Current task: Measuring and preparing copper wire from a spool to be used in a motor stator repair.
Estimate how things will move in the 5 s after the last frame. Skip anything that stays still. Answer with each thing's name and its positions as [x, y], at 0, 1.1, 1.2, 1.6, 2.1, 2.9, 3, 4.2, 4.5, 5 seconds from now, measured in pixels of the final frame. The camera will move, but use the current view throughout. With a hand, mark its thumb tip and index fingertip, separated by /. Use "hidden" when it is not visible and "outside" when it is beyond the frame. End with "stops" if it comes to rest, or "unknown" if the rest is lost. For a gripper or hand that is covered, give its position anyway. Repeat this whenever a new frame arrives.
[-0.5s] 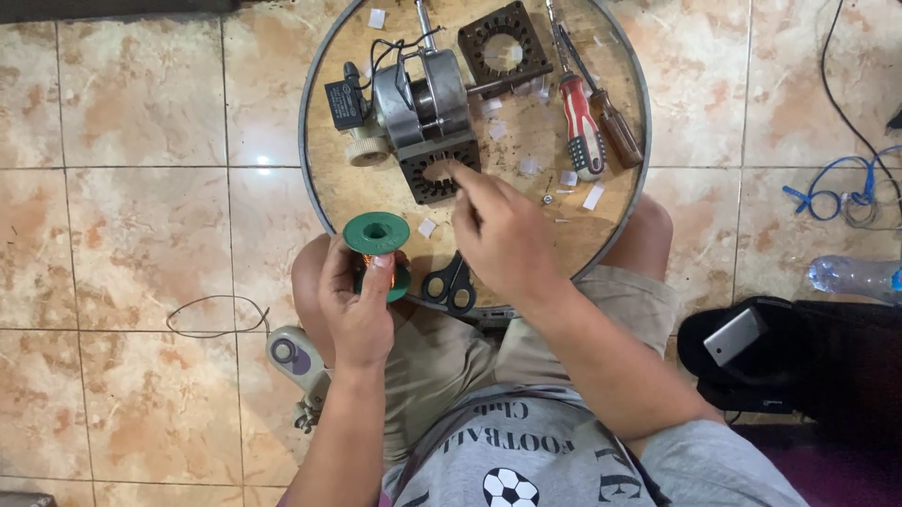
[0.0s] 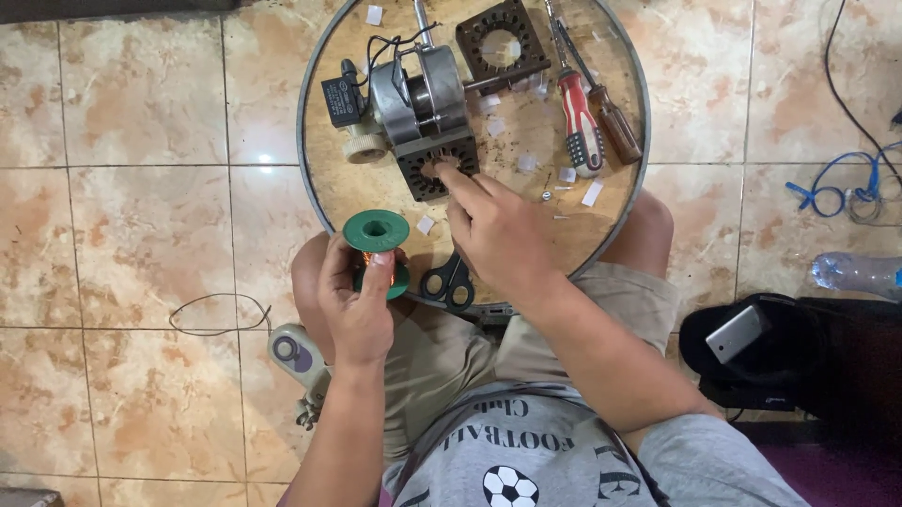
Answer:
green spool of copper wire: [378, 253] [375, 253] [375, 253] [359, 257] [369, 255] [362, 253] [389, 294] [403, 250] [394, 251] [401, 248]
left hand: [386, 252]/[381, 235] [382, 252]/[378, 236] [382, 251]/[376, 233] [363, 252]/[364, 246] [375, 252]/[371, 238] [351, 251]/[356, 232] [374, 315]/[388, 266] [398, 252]/[385, 228] [405, 256]/[391, 227] [419, 249]/[402, 235]
right hand: [459, 188]/[437, 169] [450, 208]/[435, 171] [454, 202]/[432, 170] [455, 197]/[439, 180] [451, 194]/[428, 168] [494, 194]/[474, 175] [491, 175]/[473, 153] [452, 192]/[445, 178] [443, 193]/[435, 174] [438, 185]/[425, 161]

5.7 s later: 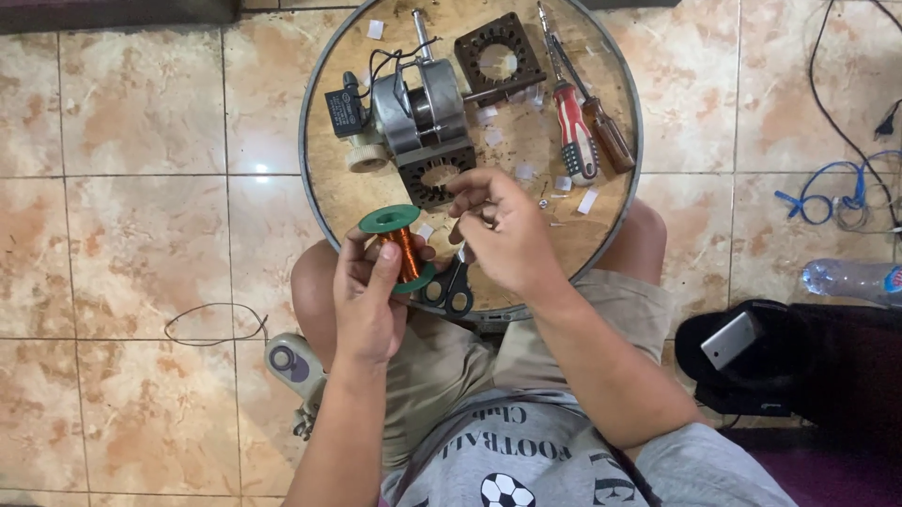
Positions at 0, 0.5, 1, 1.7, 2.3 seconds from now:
left hand: [391, 246]/[385, 223] [403, 256]/[383, 237] [412, 258]/[393, 250] [408, 262]/[385, 249] [405, 255]/[382, 244]
right hand: [467, 220]/[452, 186] [456, 214]/[434, 185] [451, 206]/[444, 173] [448, 205]/[434, 172] [445, 207]/[446, 172]

